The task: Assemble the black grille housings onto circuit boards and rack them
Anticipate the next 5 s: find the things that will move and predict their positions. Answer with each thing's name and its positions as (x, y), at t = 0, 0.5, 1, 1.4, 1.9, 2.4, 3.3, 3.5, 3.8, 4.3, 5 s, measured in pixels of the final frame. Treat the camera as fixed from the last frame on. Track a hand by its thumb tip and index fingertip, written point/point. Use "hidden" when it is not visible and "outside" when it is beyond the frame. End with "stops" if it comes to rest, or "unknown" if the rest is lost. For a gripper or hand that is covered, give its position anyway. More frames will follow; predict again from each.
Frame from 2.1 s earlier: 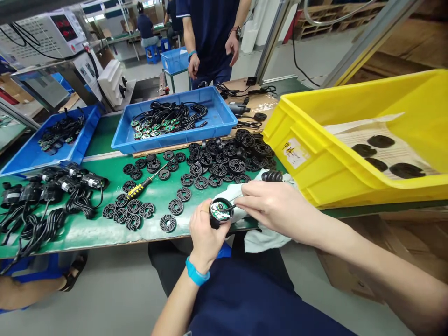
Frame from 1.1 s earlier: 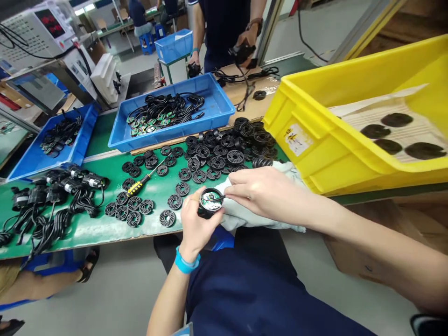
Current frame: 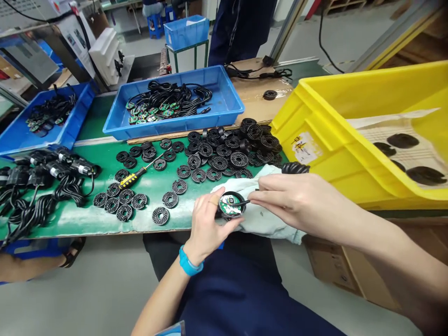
round black housing with circuit board and cable: (231, 204) (232, 202) (245, 201) (246, 201) (247, 200) (241, 195) (246, 195) (247, 192) (249, 193) (250, 196) (244, 190)
round black grille cap: (161, 216) (162, 215) (234, 203) (236, 203) (238, 202) (234, 199) (233, 202) (233, 200) (235, 201) stops
left hand: (245, 218)/(228, 187) (168, 219)/(155, 209) (242, 213)/(237, 177) (245, 213)/(245, 185) (241, 212)/(248, 189) (237, 207)/(243, 185) (225, 193)/(220, 183) (227, 191)/(217, 180) (230, 192)/(217, 182) (233, 191)/(221, 186) (231, 186)/(241, 190)
right hand: (256, 198)/(253, 201) (259, 201)/(253, 203) (256, 194)/(258, 203) (258, 192)/(258, 202) (259, 192)/(258, 202) (257, 190)/(251, 197) (238, 192)/(224, 179) (237, 192)/(228, 174) (239, 193)/(231, 176) (238, 198)/(227, 180) (259, 179)/(239, 183)

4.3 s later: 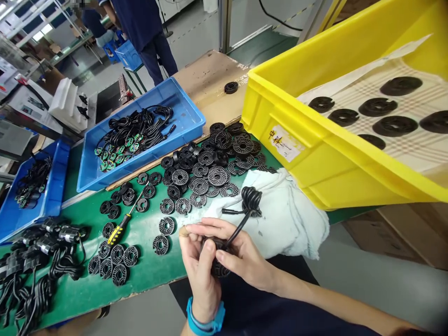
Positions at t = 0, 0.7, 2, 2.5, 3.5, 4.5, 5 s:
round black housing with circuit board and cable: (228, 242) (219, 238) (220, 241) (226, 239) (221, 245) (223, 251) (219, 249)
left hand: (208, 240)/(198, 231) (205, 233)/(219, 233) (206, 238)/(213, 239) (210, 239)/(211, 236) (230, 265)/(209, 238) (236, 286)/(223, 256) (223, 268)/(202, 254)
right hand: (213, 254)/(197, 230) (228, 226)/(209, 232) (216, 244)/(206, 216) (219, 247)/(208, 219) (226, 313)/(205, 222) (201, 249)/(198, 240) (202, 249)/(197, 242)

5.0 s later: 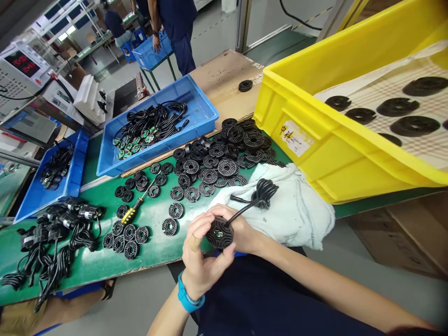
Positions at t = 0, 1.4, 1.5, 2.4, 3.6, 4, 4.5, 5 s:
round black housing with circuit board and cable: (226, 226) (219, 228) (219, 227) (216, 224) (221, 219) (221, 217) (212, 240) (225, 220)
round black grille cap: (219, 233) (212, 235) (212, 234) (202, 227) (215, 235) (218, 230) (218, 229) (219, 232)
left hand: (230, 240)/(213, 223) (230, 255)/(188, 227) (230, 257)/(184, 227) (220, 241)/(180, 214) (232, 240)/(204, 218) (234, 237)/(211, 215) (231, 232)/(211, 206) (232, 230)/(223, 213)
right hand: (209, 228)/(206, 220) (219, 212)/(220, 217) (218, 212)/(220, 217) (220, 207)/(216, 208) (222, 211)/(219, 214) stops

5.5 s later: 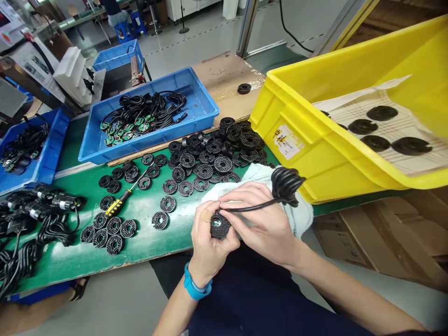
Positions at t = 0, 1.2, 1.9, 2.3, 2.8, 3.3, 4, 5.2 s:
round black housing with circuit board and cable: (219, 213) (223, 217) (224, 209) (220, 229) (226, 202) (218, 216) (213, 204) (217, 207)
round black grille cap: (219, 225) (223, 231) (224, 223) (225, 210) (223, 212) (219, 209) (221, 207) (215, 202)
left hand: (234, 223)/(222, 204) (214, 210)/(226, 211) (216, 204)/(222, 196) (215, 208)/(220, 192) (217, 211)/(222, 198) (210, 206)/(217, 192) (220, 214)/(219, 190) (329, 184)/(303, 73)
right hand: (226, 207)/(218, 211) (218, 220)/(209, 199) (223, 211)/(210, 195) (224, 201)/(212, 191) (220, 211)/(209, 191) (213, 209)/(205, 186) (217, 226)/(202, 191) (202, 209)/(201, 192)

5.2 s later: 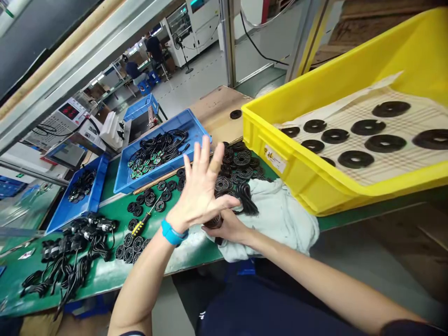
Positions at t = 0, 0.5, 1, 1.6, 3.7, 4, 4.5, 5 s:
round black housing with circuit board and cable: (216, 224) (218, 229) (221, 239) (217, 208) (226, 220) (228, 215) (220, 216) (220, 215)
round black grille cap: (214, 220) (217, 224) (217, 221) (217, 219) (224, 227) (226, 224) (201, 224) (209, 227)
left hand: (242, 202)/(223, 138) (240, 211)/(225, 163) (241, 209)/(231, 165) (227, 218)/(208, 212) (240, 238)/(222, 211) (240, 230)/(223, 208) (206, 236)/(200, 213) (220, 238)/(208, 214)
right hand: (202, 227)/(201, 212) (203, 227)/(205, 212) (205, 223)/(208, 207) (209, 227)/(207, 208) (233, 222)/(225, 224) (236, 207)/(230, 210) (234, 202)/(229, 205) (236, 200)/(234, 209)

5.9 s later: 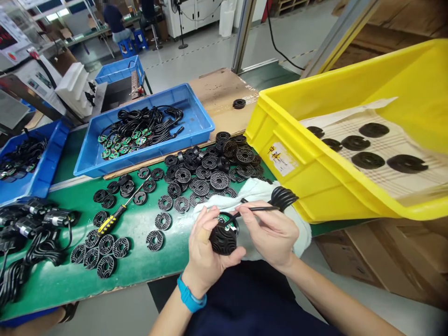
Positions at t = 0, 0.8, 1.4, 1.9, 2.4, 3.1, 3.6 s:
round black housing with circuit board and cable: (227, 224) (233, 219) (231, 219) (231, 221) (229, 220) (227, 218) (222, 214)
round black grille cap: (223, 239) (228, 231) (226, 231) (225, 229) (224, 227) (224, 227) (223, 224)
left hand: (248, 254)/(220, 219) (238, 240)/(227, 206) (239, 238)/(229, 207) (245, 240)/(225, 210) (243, 241)/(222, 209) (213, 219)/(223, 206) (213, 217)/(222, 207)
right hand: (241, 207)/(234, 215) (241, 210)/(236, 218) (241, 210)/(235, 217) (240, 210)/(233, 218) (237, 211)/(230, 214) (218, 211)/(215, 200) (221, 210)/(216, 206)

